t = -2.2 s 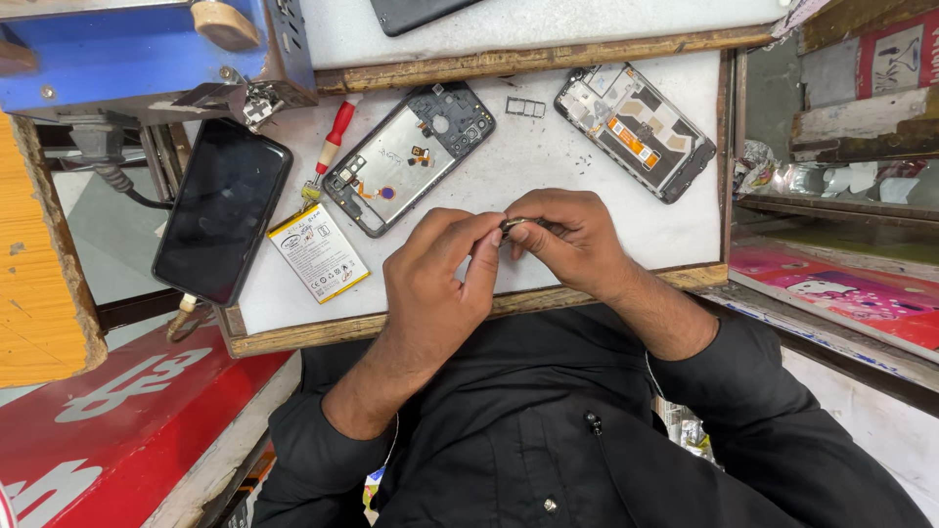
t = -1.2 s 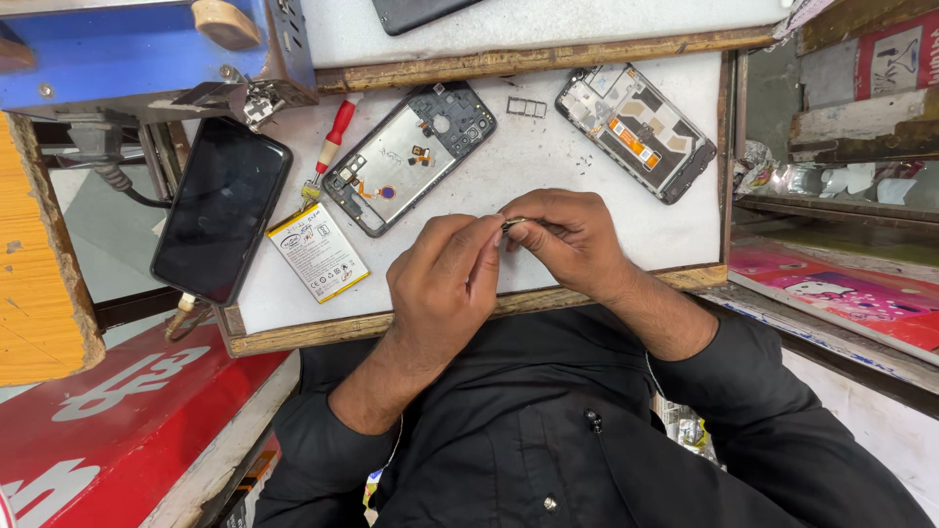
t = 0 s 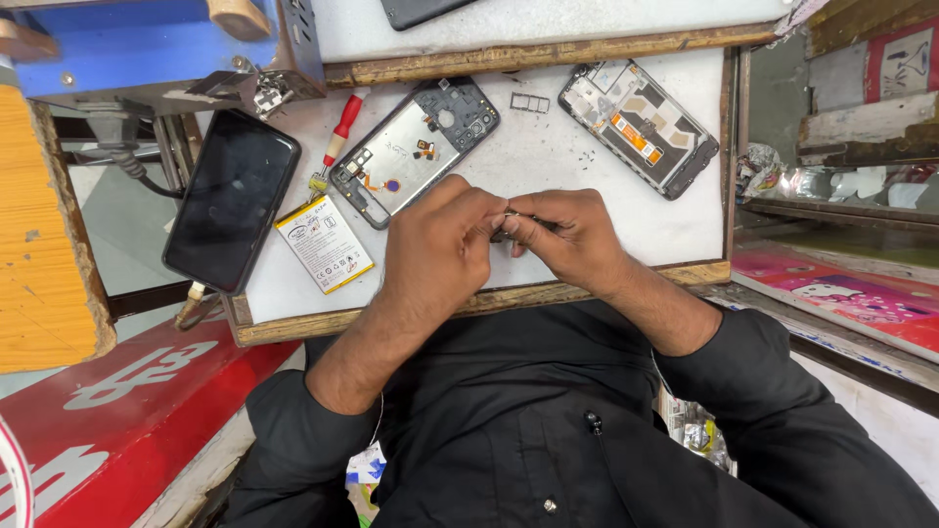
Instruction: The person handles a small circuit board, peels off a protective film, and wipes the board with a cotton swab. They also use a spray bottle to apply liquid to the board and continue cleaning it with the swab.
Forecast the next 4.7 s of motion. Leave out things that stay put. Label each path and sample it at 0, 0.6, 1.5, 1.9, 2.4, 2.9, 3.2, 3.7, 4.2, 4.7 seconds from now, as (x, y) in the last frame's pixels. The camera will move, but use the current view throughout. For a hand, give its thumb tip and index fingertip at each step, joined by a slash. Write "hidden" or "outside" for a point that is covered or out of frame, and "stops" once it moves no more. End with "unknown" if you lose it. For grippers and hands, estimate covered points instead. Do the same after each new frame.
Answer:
left hand: (490, 217)/(498, 207) (499, 216)/(501, 214) (492, 229)/(496, 214) (494, 228)/(495, 213) (493, 225)/(495, 208) (493, 222)/(491, 207) (494, 221)/(495, 207) (495, 216)/(500, 207) (496, 218)/(498, 211) (502, 228)/(496, 229)

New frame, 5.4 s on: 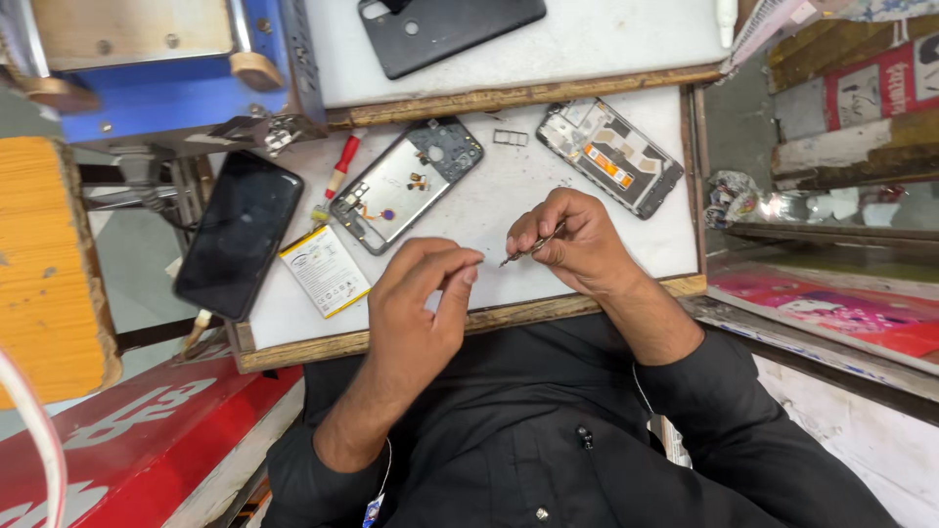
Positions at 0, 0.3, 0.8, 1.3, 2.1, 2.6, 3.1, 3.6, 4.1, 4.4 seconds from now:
left hand: (470, 269)/(472, 255) (494, 272)/(498, 255) (499, 263)/(502, 249) (501, 237)/(502, 217) (496, 229)/(497, 213) (496, 227)/(496, 213) (488, 226)/(492, 214) (485, 227)/(493, 216) (484, 232)/(493, 230) (486, 233)/(494, 232)
right hand: (541, 253)/(548, 232) (546, 253)/(549, 233) (537, 253)/(542, 234) (526, 239)/(514, 228) (520, 237)/(508, 226) (519, 235)/(505, 230) (506, 238)/(495, 231) (502, 236)/(490, 233) (499, 243)/(489, 238) (502, 244)/(491, 237)

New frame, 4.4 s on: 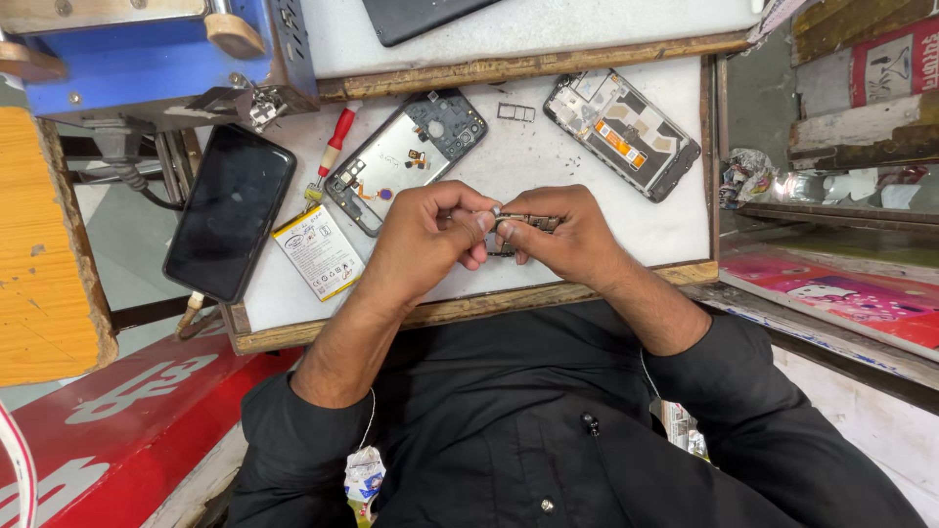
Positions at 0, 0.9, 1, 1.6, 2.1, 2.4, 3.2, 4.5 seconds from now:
left hand: (487, 217)/(497, 216) (490, 247)/(496, 227) (493, 244)/(501, 224) (493, 240)/(498, 218) (494, 239)/(499, 217) (495, 241)/(500, 224) (497, 250)/(506, 243) (492, 251)/(490, 238)
right hand: (505, 229)/(493, 221) (524, 243)/(510, 233) (524, 244)/(510, 236) (521, 237)/(504, 230) (519, 236)/(505, 231) (517, 238)/(506, 236) (519, 248)/(513, 248) (508, 223)/(519, 200)

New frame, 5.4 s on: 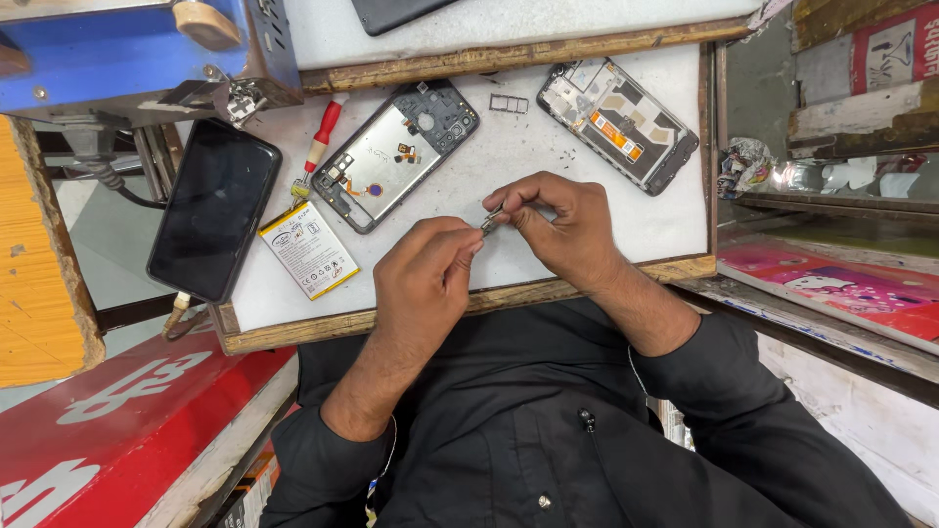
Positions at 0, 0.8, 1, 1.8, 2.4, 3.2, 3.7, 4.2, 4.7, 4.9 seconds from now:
small phone circuit board: (493, 220) (485, 219) (487, 218) (508, 300) (519, 309) (524, 321) (501, 306) (503, 314) (512, 231) (527, 200)
left hand: (476, 238)/(473, 231) (469, 233)/(465, 223) (466, 231)/(462, 223) (477, 292)/(470, 281) (480, 302)/(471, 288) (471, 306)/(465, 287) (461, 283)/(457, 269) (459, 291)/(458, 280) (466, 236)/(465, 225) (448, 235)/(448, 217)
right hand: (507, 203)/(508, 205) (498, 207)/(502, 201) (501, 210)/(510, 198) (537, 309)/(573, 282) (543, 302)/(553, 257) (552, 295)/(531, 257) (551, 300)/(546, 278) (541, 316)/(544, 290) (524, 234)/(505, 214) (534, 210)/(524, 188)

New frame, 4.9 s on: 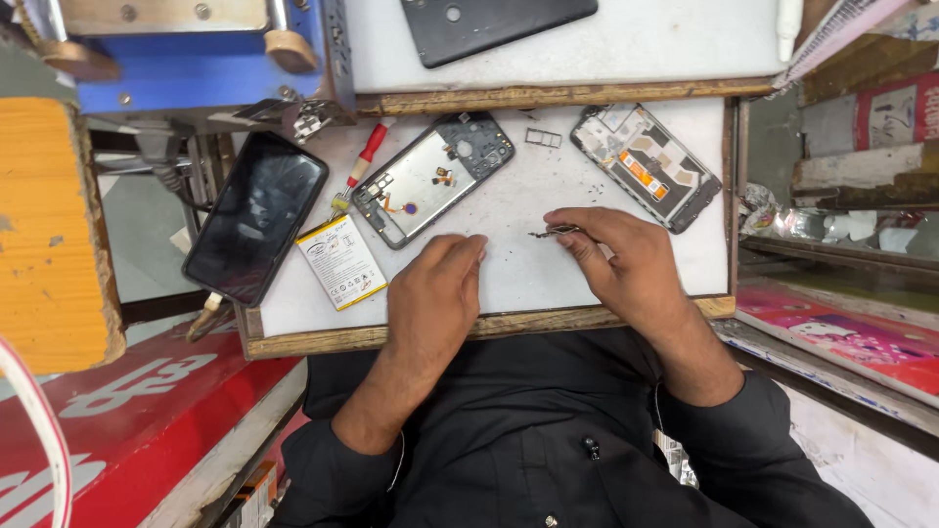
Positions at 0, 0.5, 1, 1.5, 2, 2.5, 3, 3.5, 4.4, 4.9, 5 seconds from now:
small phone circuit board: (558, 230) (550, 246) (551, 243) (594, 245) (575, 234) (573, 243) (574, 242) (565, 256) (586, 354) stops
small flat gray strip: (505, 254) (471, 242) stops
white toothbrush: (788, 25) (788, 25) (788, 25) outside (676, 96) (531, 254) (529, 254) (542, 251) (536, 351) (528, 340) (517, 326)
left hand: (479, 258)/(480, 240) (355, 197)/(347, 188) (687, 56)/(704, 18) (779, 52)/outside (689, 55)/outside (477, 282)/(482, 254) (470, 279)/(478, 253) (482, 278)/(486, 250) (562, 375)/(554, 357) (561, 366)/(548, 356) (555, 358)/(547, 351)
right hand: (563, 240)/(555, 219) (542, 252)/(543, 233) (547, 248)/(549, 224) (572, 240)/(567, 223) (566, 239)/(577, 220) (563, 246)/(589, 211) (571, 245)/(601, 212) (557, 263)/(583, 225) (591, 363)/(628, 325) (590, 363)/(630, 328) (587, 367)/(632, 336)

